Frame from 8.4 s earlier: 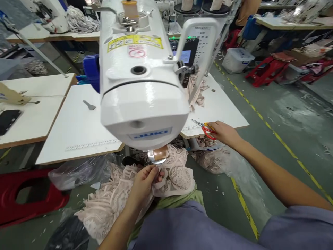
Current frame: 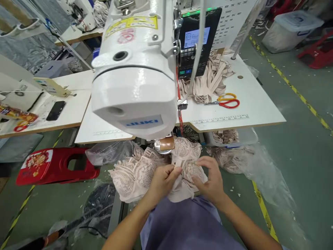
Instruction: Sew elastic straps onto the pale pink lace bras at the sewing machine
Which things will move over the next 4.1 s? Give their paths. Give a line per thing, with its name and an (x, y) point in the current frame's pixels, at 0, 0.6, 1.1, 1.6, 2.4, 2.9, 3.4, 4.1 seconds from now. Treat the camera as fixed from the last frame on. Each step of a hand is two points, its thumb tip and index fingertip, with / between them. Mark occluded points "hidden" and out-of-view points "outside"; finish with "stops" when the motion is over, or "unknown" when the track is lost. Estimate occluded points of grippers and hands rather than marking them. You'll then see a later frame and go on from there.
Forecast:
pale pink lace bra: (185, 181) (183, 187) (184, 186) (184, 168) (170, 159) (164, 170) (172, 156) (176, 152)
pale pink elastic strap: (177, 162) (181, 165) (181, 163) (178, 140) hidden hidden hidden hidden
left hand: (182, 166)/(169, 179) (179, 175)/(178, 176) (177, 173)/(175, 183) (168, 156)/(171, 166) (163, 149)/(163, 142) (163, 151)/(162, 141) (160, 151)/(160, 141) (167, 149)/(169, 146)
right hand: (186, 172)/(188, 163) (181, 164)/(184, 172) (180, 164)/(185, 171) (176, 141)/(180, 145) unknown

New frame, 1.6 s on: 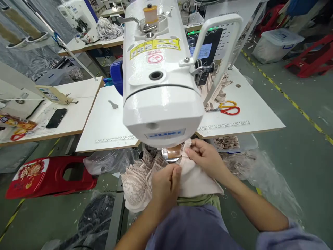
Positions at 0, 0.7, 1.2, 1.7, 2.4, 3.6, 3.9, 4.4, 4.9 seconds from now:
pale pink lace bra: (195, 177) (179, 168) (173, 180) (181, 164) (185, 161) (185, 182) (192, 183) (185, 183) (177, 193)
pale pink elastic strap: (186, 148) hidden hidden hidden hidden (205, 179) (211, 202) (208, 202) (143, 181)
left hand: (178, 165)/(181, 175) (172, 157)/(170, 150) (171, 159)/(170, 149) (168, 160)/(167, 150) (177, 157)/(178, 155) (172, 180)/(174, 172) (177, 184)/(180, 186) (170, 183)/(173, 186) (150, 194)/(148, 206)

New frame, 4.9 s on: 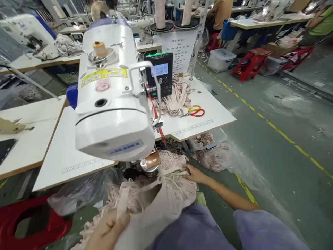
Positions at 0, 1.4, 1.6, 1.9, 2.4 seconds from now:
pale pink lace bra: (164, 201) hidden (167, 199) (174, 217) (169, 207)
pale pink elastic strap: hidden (190, 91) (183, 130) (174, 175) (182, 163)
right hand: (180, 178)/(182, 173) (188, 77)/(187, 88) (180, 127)/(182, 136) (178, 154)/(177, 159) (178, 165)/(180, 171)

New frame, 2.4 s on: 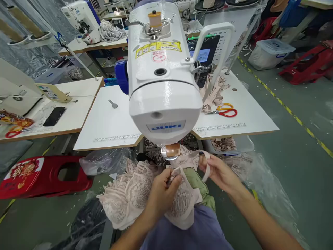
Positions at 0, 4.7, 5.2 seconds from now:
pale pink lace bra: (182, 198) (184, 162) (185, 167)
left hand: (180, 175)/(178, 182) (179, 163)/(177, 149) (176, 160)/(178, 145)

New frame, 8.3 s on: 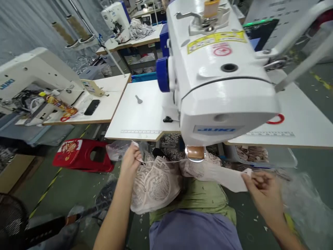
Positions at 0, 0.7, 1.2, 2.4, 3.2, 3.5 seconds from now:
pale pink lace bra: (200, 172) (214, 193) (196, 181) (189, 182) (190, 181) (190, 177)
pale pink elastic strap: hidden hidden hidden (189, 203) (191, 170) (186, 170)
right hand: (238, 172)/(245, 174) (197, 185)/(200, 186) (194, 175)/(195, 177) (214, 177)/(211, 181) (199, 181)/(200, 186) (202, 177)/(197, 177)

